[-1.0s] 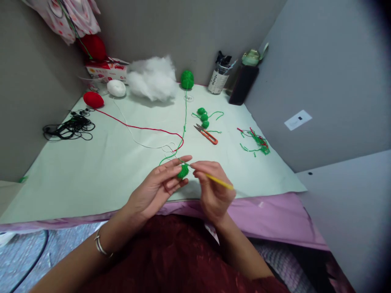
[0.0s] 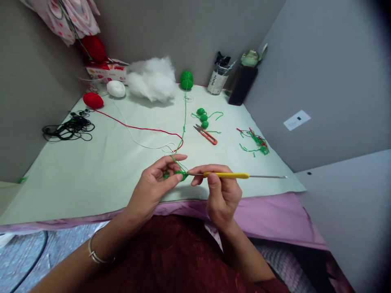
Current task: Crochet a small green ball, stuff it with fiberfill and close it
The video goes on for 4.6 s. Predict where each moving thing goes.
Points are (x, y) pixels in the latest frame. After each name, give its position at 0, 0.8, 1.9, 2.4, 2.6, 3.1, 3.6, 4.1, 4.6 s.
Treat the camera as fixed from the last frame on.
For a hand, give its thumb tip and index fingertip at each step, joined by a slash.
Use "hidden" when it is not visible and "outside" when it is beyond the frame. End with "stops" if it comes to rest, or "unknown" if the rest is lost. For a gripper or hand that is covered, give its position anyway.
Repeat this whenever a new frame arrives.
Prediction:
yellow-handled crochet hook: (229, 175) (226, 184) (227, 170) (225, 164) (227, 181) (208, 204) (228, 169) (223, 169) (227, 168)
left hand: (184, 173)/(186, 158) (185, 173)/(184, 159) (189, 169)/(190, 155) (185, 171)/(188, 159) (184, 172)/(186, 159) (186, 173)/(185, 157) (187, 171)/(188, 156) (190, 174)/(190, 153) (190, 173)/(192, 167)
right hand: (209, 174)/(197, 171) (201, 179)/(193, 170) (204, 167)/(195, 167) (210, 163)/(199, 166) (202, 175)/(192, 171) (190, 183)/(181, 175) (209, 166)/(199, 166) (198, 169)/(194, 166) (202, 166)/(198, 164)

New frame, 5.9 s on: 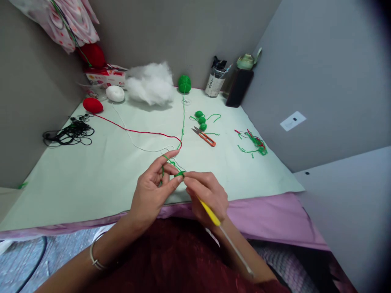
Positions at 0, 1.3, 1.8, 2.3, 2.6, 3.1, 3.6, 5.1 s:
yellow-handled crochet hook: (211, 214) (231, 173) (229, 170) (229, 171) (229, 181) (229, 179) (222, 167) (228, 170)
small green crochet piece: (180, 175) (183, 178) (183, 177) (182, 177) (183, 178) (189, 183) (186, 181) (180, 173)
left hand: (185, 174)/(178, 151) (185, 174)/(188, 164) (184, 172)/(185, 169) (184, 172)/(184, 171) (186, 173)/(184, 172) (193, 179)/(190, 156) (188, 175)/(185, 155) (184, 170)/(187, 157)
right hand: (188, 189)/(181, 182) (211, 170)/(205, 168) (208, 168)/(201, 169) (207, 168)/(200, 169) (203, 175)/(197, 173) (205, 173)/(198, 172) (206, 167)/(198, 171) (206, 167)/(200, 168)

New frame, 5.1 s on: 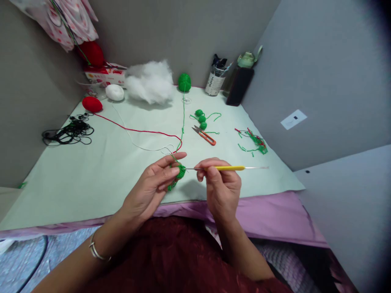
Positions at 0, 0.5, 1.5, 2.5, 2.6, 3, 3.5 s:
yellow-handled crochet hook: (228, 168) (223, 162) (206, 198) (221, 174) (221, 165) (219, 175) (227, 172)
small green crochet piece: (180, 172) (183, 175) (169, 171) (178, 175) (176, 178) (180, 175) (176, 170)
left hand: (184, 169)/(187, 155) (184, 173)/(188, 159) (175, 171)/(173, 154) (184, 170)/(183, 149) (182, 172)/(187, 154) (190, 174)/(188, 155) (184, 164)/(185, 150)
right hand: (207, 165)/(200, 166) (208, 162)/(200, 167) (182, 184)/(171, 182) (195, 169)/(187, 172) (201, 164)/(193, 166) (194, 168)/(184, 169) (200, 166)/(189, 165)

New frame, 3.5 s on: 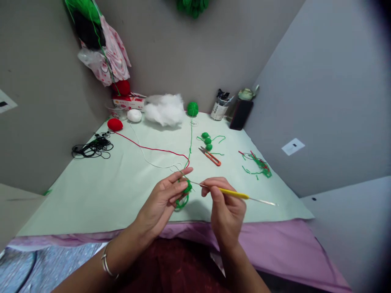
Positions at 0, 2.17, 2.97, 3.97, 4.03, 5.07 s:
yellow-handled crochet hook: (232, 193) (231, 181) (238, 185) (231, 189) (231, 188) (236, 190)
small green crochet piece: (186, 188) (231, 192) (212, 192) (201, 192) (200, 193) (189, 190)
green yarn strand: (184, 169) (137, 172) (137, 172) (143, 172) stops
left hand: (194, 183)/(194, 170) (172, 234)/(182, 228) (169, 169)/(178, 197) (203, 197)/(203, 172) (204, 199)/(204, 172) (194, 191)/(196, 174)
right hand: (208, 186)/(198, 184) (231, 176)/(226, 182) (224, 179)/(216, 180) (217, 184)/(210, 184) (217, 183)/(210, 184) (218, 186)/(208, 188)

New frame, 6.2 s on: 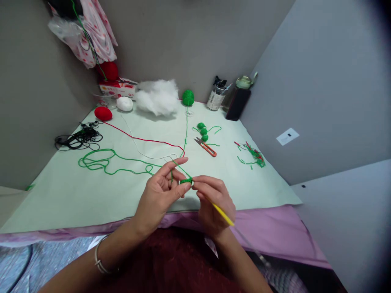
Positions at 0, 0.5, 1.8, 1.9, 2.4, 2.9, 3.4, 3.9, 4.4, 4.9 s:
yellow-handled crochet hook: (222, 214) (235, 185) (228, 175) (229, 182) (233, 187) (217, 198) (222, 173) (225, 195) (223, 185) (231, 183)
left hand: (193, 184)/(188, 159) (186, 176)/(188, 162) (186, 179)/(190, 166) (185, 180)/(189, 166) (186, 175)/(189, 162) (188, 175)/(191, 165) (187, 178)/(193, 167) (188, 180)/(188, 167) (189, 179)/(192, 165) (188, 177)/(190, 166)
right hand: (197, 192)/(191, 185) (213, 180)/(204, 179) (210, 174)/(200, 176) (207, 179)/(197, 178) (207, 181)/(198, 179) (197, 183)/(189, 178) (208, 171)/(199, 174) (201, 187)/(191, 181) (204, 178)/(194, 179) (205, 178)/(197, 176)

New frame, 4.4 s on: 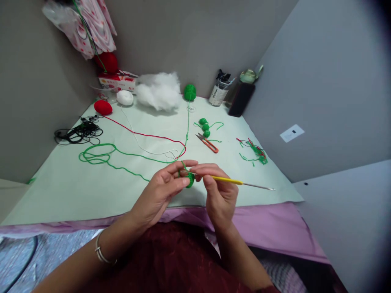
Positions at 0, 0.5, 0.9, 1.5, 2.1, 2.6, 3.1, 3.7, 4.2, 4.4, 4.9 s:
yellow-handled crochet hook: (227, 181) (235, 179) (226, 169) (202, 213) (202, 210) (227, 173) (225, 197) (225, 184) (227, 180) (229, 174) (225, 192)
small green crochet piece: (189, 179) (183, 173) (189, 179) (187, 176) (186, 175) (188, 178) (183, 176) (188, 178) (186, 178) (189, 180) (184, 179)
right hand: (207, 174)/(197, 175) (208, 173)/(199, 172) (212, 168)/(202, 171) (193, 187)/(184, 181) (193, 184)/(184, 178) (208, 170)/(200, 170) (198, 185)/(188, 180) (202, 177)/(193, 175) (207, 175)/(198, 175) (209, 171)/(200, 172) (200, 184)/(191, 181)

